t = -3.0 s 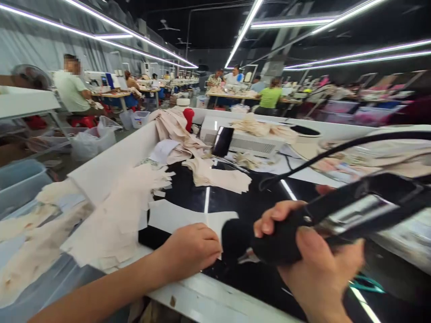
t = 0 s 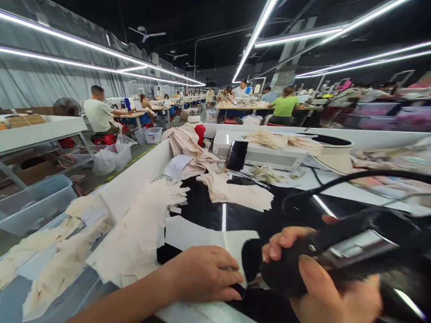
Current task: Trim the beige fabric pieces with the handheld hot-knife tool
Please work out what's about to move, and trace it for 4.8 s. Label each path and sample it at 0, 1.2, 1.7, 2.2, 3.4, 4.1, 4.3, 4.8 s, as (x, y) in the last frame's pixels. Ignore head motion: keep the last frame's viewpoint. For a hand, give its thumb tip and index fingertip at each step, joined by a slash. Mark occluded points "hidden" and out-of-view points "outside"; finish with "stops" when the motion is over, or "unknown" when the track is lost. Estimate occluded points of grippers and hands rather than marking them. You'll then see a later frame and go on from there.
black handheld hot-knife tool: (340, 252) hidden hidden (326, 236) (329, 248) (327, 248) (336, 258) (378, 237)
beige fabric piece with seam: (209, 240) (211, 243) (208, 242) (205, 241) (200, 242) (201, 242) (201, 243) (199, 254)

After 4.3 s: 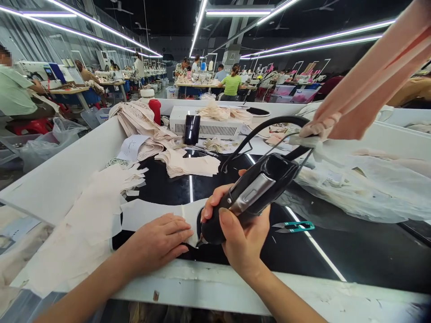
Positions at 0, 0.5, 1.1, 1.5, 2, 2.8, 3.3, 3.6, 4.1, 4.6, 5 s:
black handheld hot-knife tool: (248, 195) (273, 172) (270, 175) (270, 176) (276, 179) (270, 177) (274, 177) (276, 177) (277, 177) (261, 174) (253, 173)
beige fabric piece with seam: (162, 215) (157, 226) (153, 227) (153, 227) (152, 227) (152, 225) stops
left hand: (188, 247)/(194, 236) (197, 240)/(204, 240) (207, 233)/(211, 226) (209, 232)/(211, 225) (209, 232)/(211, 225) (205, 232)/(210, 226) (195, 231)/(202, 230) (193, 231)/(200, 230) (187, 228)/(201, 230) stops
right hand: (217, 205)/(236, 193) (243, 174)/(264, 171) (238, 178)/(259, 170) (236, 178)/(257, 169) (241, 183)/(261, 172) (237, 180)/(260, 173) (239, 182)/(260, 173) (240, 182)/(260, 171) (243, 181)/(260, 176) (229, 178)/(248, 170) (224, 178)/(243, 169)

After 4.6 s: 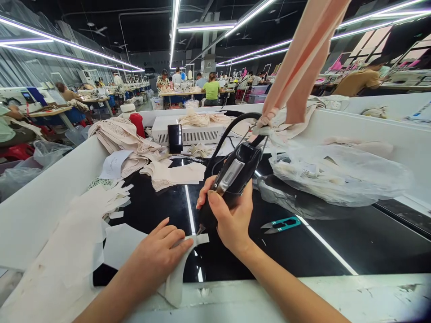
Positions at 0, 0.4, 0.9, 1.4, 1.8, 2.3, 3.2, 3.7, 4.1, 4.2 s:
black handheld hot-knife tool: (233, 179) (227, 179) (237, 178) (235, 186) (247, 185) (247, 190) (258, 207) (230, 185) (223, 186) (222, 184)
beige fabric piece with seam: (136, 245) (136, 245) (136, 245) (136, 244) (137, 244) (139, 248) (145, 248) stops
left hand: (177, 245)/(192, 242) (176, 245)/(193, 241) (175, 245)/(192, 242) (176, 245)/(193, 241) (175, 246)/(191, 242) (169, 248)/(188, 235) (180, 259)/(191, 248) (198, 278)/(195, 250) stops
right hand: (205, 187)/(222, 177) (201, 187)/(217, 176) (209, 186)/(225, 175) (205, 198)/(220, 186) (215, 195)/(232, 183) (214, 198)/(233, 183) (217, 217)/(245, 201) (200, 195)/(220, 183) (195, 196)/(213, 184) (192, 195)/(210, 183)

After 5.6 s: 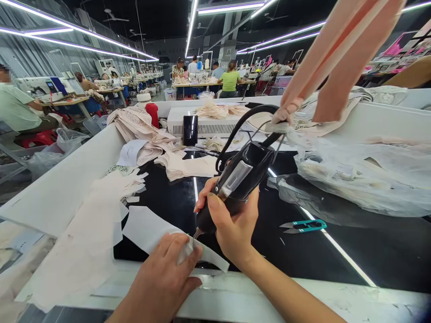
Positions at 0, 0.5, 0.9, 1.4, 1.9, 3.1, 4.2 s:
black handheld hot-knife tool: (237, 181) (230, 178) (270, 186) (266, 193) (268, 195) (273, 196) (241, 178)
beige fabric piece with seam: (160, 235) (159, 234) (171, 229) (172, 231) (163, 238) stops
left hand: (195, 269)/(201, 249) (184, 259)/(198, 246) (177, 238)/(184, 227) (179, 242)/(185, 228) (204, 255)/(210, 258) (194, 252)/(204, 247) (194, 256)/(206, 246)
right hand: (204, 191)/(225, 182) (200, 187)/(221, 179) (231, 193)/(251, 185) (226, 202)/(248, 186) (227, 205)/(253, 186) (234, 206)/(252, 191) (211, 186)/(227, 174)

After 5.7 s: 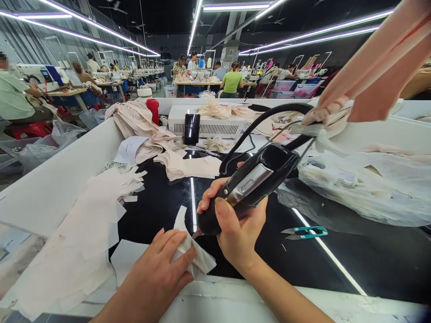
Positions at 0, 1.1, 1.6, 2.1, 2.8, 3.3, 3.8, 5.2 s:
black handheld hot-knife tool: (248, 187) (250, 191) (241, 182) (234, 178) (242, 165) (388, 173) stops
beige fabric piece with seam: (176, 254) (177, 261) (177, 259) (178, 260) (182, 262) (209, 267) (208, 227) (195, 165)
left hand: (187, 268)/(195, 248) (176, 240)/(187, 236) (177, 241)/(188, 236) (177, 240)/(188, 236) (179, 228)/(185, 224) (205, 234)/(204, 241) (155, 178)/(174, 187) (168, 152)/(165, 140)
right hand: (211, 194)/(233, 185) (212, 200)/(240, 182) (205, 190)/(228, 180) (200, 185)/(222, 174) (214, 173)/(234, 157) (242, 210)/(232, 196) (191, 191)/(189, 201) (206, 159)/(204, 153)

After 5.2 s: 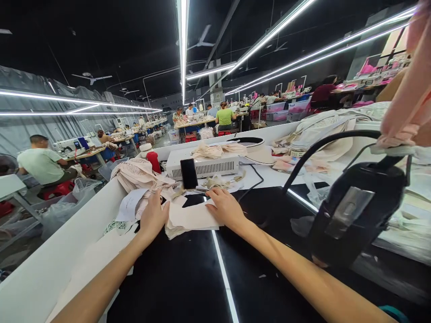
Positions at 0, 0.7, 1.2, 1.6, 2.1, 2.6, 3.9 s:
beige fabric piece with seam: hidden hidden (92, 302) (84, 318) outside outside outside
left hand: (166, 201)/(162, 189) (161, 210)/(165, 204) (100, 251)/(100, 262) unknown
right hand: (206, 203)/(203, 197) (195, 225)/(190, 215) (192, 268)/(185, 258) (208, 290)/(199, 279) outside/(163, 267) (170, 292)/(178, 312) outside

